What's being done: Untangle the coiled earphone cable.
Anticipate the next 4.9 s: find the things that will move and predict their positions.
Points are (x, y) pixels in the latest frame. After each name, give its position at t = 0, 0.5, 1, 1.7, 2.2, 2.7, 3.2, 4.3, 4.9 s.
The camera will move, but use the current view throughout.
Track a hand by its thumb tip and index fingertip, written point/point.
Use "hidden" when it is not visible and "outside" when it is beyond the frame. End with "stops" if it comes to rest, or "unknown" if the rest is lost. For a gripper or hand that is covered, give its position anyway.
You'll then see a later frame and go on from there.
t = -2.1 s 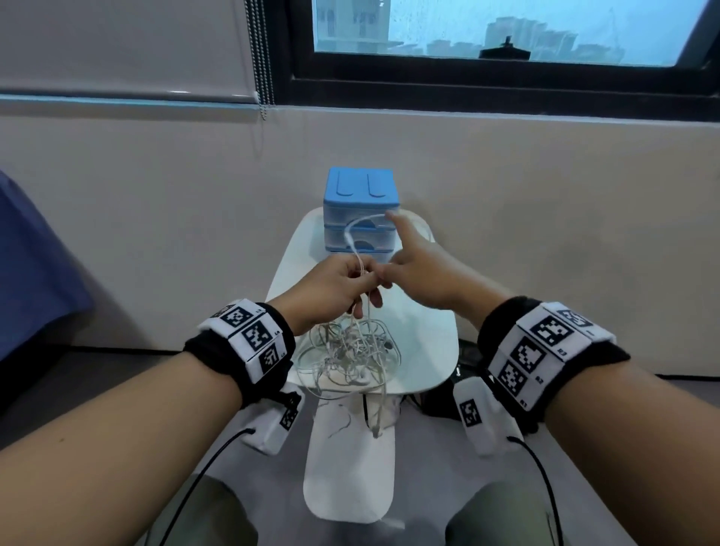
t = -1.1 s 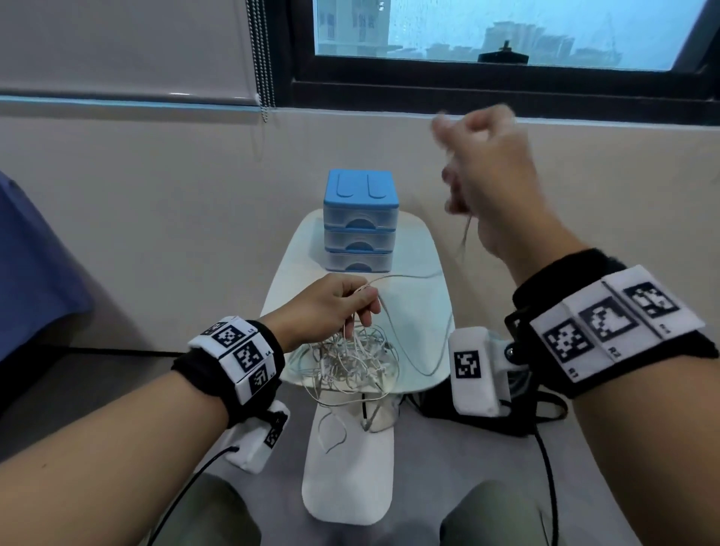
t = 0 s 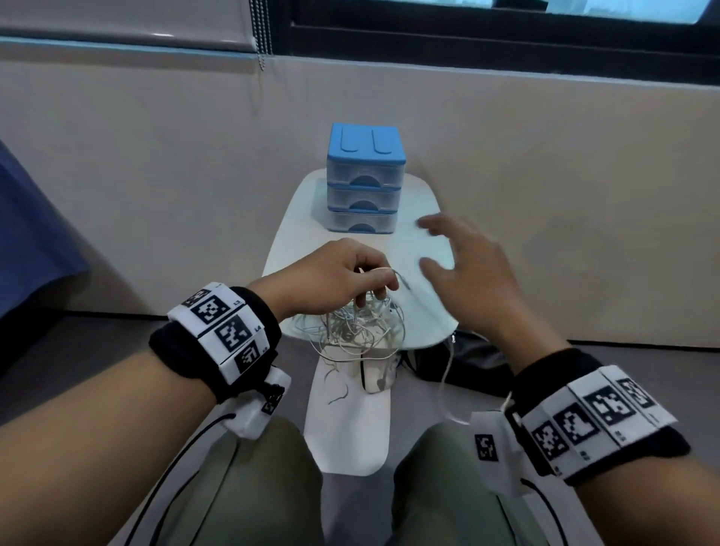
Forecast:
tangled bundle of white earphone cables: (360, 322) (367, 320) (378, 302) (380, 301) (382, 302) (382, 305) (373, 307) (362, 316) (362, 323)
left hand: (392, 273)/(392, 290) (355, 328)/(365, 312) (373, 286)/(373, 280) (371, 286)/(370, 290) (377, 292)/(376, 286) (380, 290)/(379, 288) (365, 285)/(371, 281) (369, 293)/(370, 292) (371, 303)/(370, 300)
right hand: (422, 259)/(417, 223) (420, 271)/(408, 274) (397, 255)/(396, 265) (402, 277)/(400, 293) (384, 268)/(381, 276) (386, 276)/(383, 285) (389, 289)/(395, 294) (385, 288)/(386, 294) (384, 289)/(386, 297)

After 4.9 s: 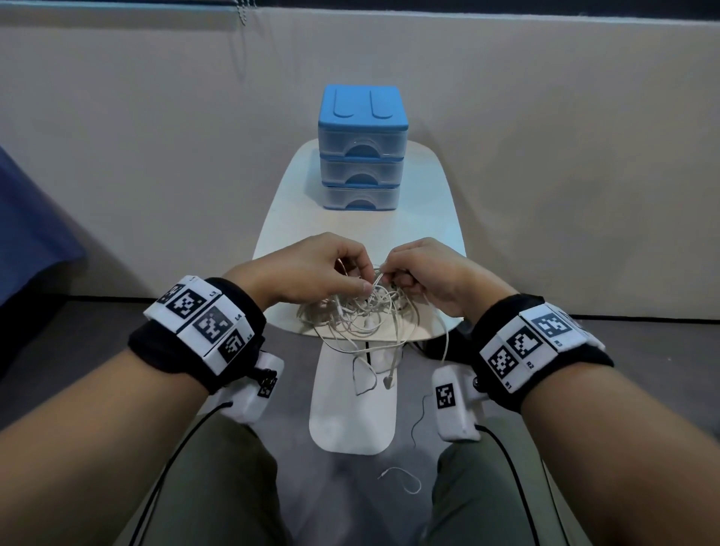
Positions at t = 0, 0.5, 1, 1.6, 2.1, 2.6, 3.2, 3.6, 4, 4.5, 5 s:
tangled bundle of white earphone cables: (360, 311) (364, 310) (368, 312) (369, 296) (374, 306) (362, 300) (356, 287) (354, 281) (348, 271) (352, 255) (369, 266)
left hand: (369, 289)/(369, 286) (373, 292)/(372, 288) (376, 289)/(377, 286) (375, 269)/(372, 264) (380, 277)/(386, 273) (377, 267)/(372, 268) (371, 220)/(364, 226) (364, 228)/(355, 240) (352, 216)/(343, 228) (335, 194)/(339, 217) (367, 243)/(359, 245)
right hand: (385, 273)/(387, 282) (388, 272)/(389, 279) (389, 273)/(396, 275) (385, 278)/(388, 285) (390, 277)/(390, 286) (384, 266)/(391, 283) (391, 199)/(394, 214) (399, 136)/(389, 65) (488, 31)/(484, 28) (473, 1)/outside (432, 249)/(424, 219)

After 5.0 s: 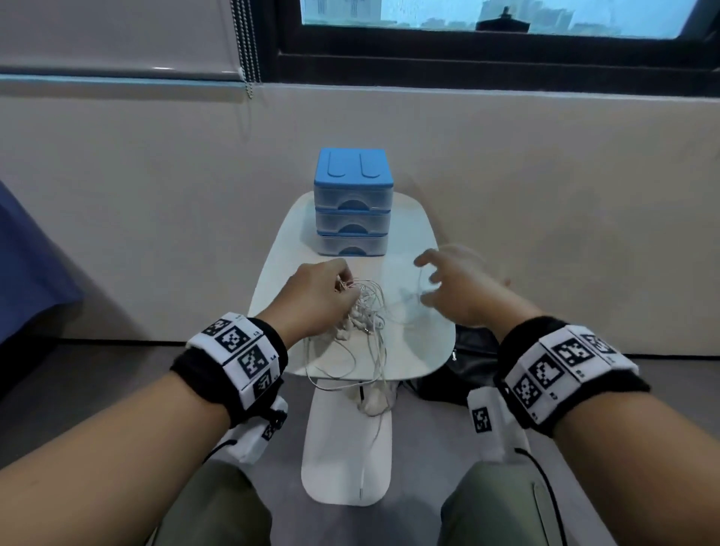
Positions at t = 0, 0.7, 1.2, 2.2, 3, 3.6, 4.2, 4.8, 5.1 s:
tangled bundle of white earphone cables: (360, 310) (360, 310) (361, 315) (358, 319) (356, 319) (348, 314) (364, 332) (361, 331) (367, 312)
left hand: (359, 288)/(351, 290) (361, 303)/(346, 297) (355, 305)/(346, 298) (360, 298)/(348, 297) (354, 315)/(353, 297) (352, 281)/(350, 291) (364, 309)/(350, 316) (353, 304)/(342, 319) (345, 295)/(343, 309)
right hand: (418, 293)/(410, 265) (395, 237)/(396, 250) unknown

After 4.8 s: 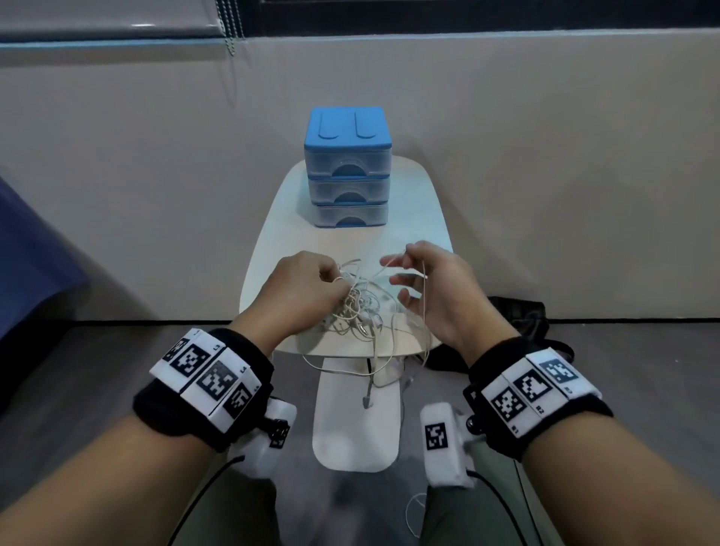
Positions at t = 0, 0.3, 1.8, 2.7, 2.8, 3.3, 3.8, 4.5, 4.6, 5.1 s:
tangled bundle of white earphone cables: (359, 307) (360, 287) (364, 316) (350, 302) (352, 305) (359, 317) (371, 320) stops
left hand: (350, 278)/(339, 295) (341, 269)/(338, 284) (349, 296)/(355, 298) (343, 295)/(341, 303) (350, 292)/(347, 302) (347, 296)/(349, 304) (383, 287)/(365, 276) (359, 281)/(357, 287) (352, 276)/(355, 281) (371, 295)/(375, 292)
right hand: (406, 251)/(408, 266) (395, 186)/(401, 203) (389, 334)/(402, 338) (445, 196)/(449, 206) (430, 211)/(438, 221) (371, 297)/(375, 302) (382, 295)/(379, 298) (381, 296)/(382, 301) (379, 296)/(380, 302) (390, 290)/(391, 287)

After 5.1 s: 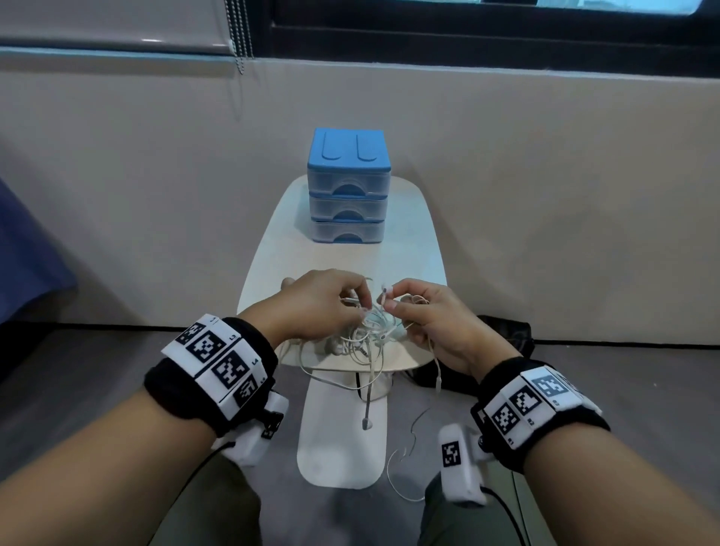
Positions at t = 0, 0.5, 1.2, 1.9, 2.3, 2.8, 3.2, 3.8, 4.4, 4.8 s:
tangled bundle of white earphone cables: (364, 331) (357, 327) (339, 317) stops
single white earphone cable: hidden hidden (406, 229) (376, 178) (374, 161) (409, 153) (376, 167) (371, 156) (322, 165) (355, 165)
left hand: (366, 310)/(370, 307) (359, 276)/(359, 287) (414, 230)/(383, 133) (293, 232)/(291, 256) (432, 219)/(425, 189) (403, 261)/(385, 305) (359, 234)/(347, 281) (349, 85)/(355, 143) outside/(272, 59) (301, 141)/(303, 174)
right hand: (384, 306)/(385, 303) (398, 297)/(393, 293) (367, 163)/(365, 172) (463, 138)/(464, 169) (375, 111)/(344, 98) outside/(438, 55) (436, 33)/(435, 58) (412, 233)/(405, 231) (330, 225)/(337, 236) (431, 170)/(428, 199)

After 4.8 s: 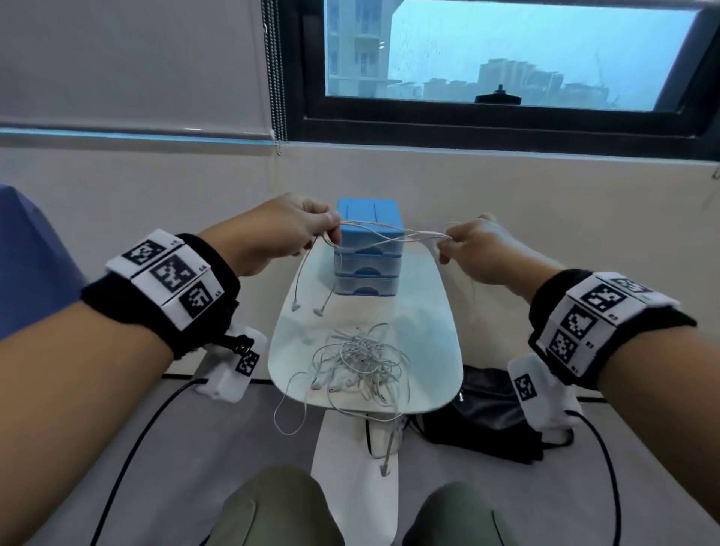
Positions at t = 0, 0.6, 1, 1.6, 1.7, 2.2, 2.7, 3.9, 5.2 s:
tangled bundle of white earphone cables: (360, 360) (360, 360) (360, 360) (360, 360) (360, 360) (360, 360) (379, 378) (354, 343) (355, 331)
single white earphone cable: (380, 234) (370, 313) (372, 307) (367, 297) stops
left hand: (339, 216)/(340, 241) (338, 300)/(334, 303) (331, 314)/(320, 309) (329, 294)/(320, 293) (329, 297)/(319, 290) (340, 314)/(339, 279) (365, 383)/(378, 349) (358, 342)/(362, 339) (360, 334)/(351, 320)
right hand: (441, 238)/(439, 260) (407, 330)/(401, 311) (411, 321)/(409, 300) (402, 304)/(399, 279) (401, 307)/(401, 281) (404, 346)/(413, 308) (421, 373)/(409, 376) (412, 357)/(408, 340) (415, 304)/(418, 319)

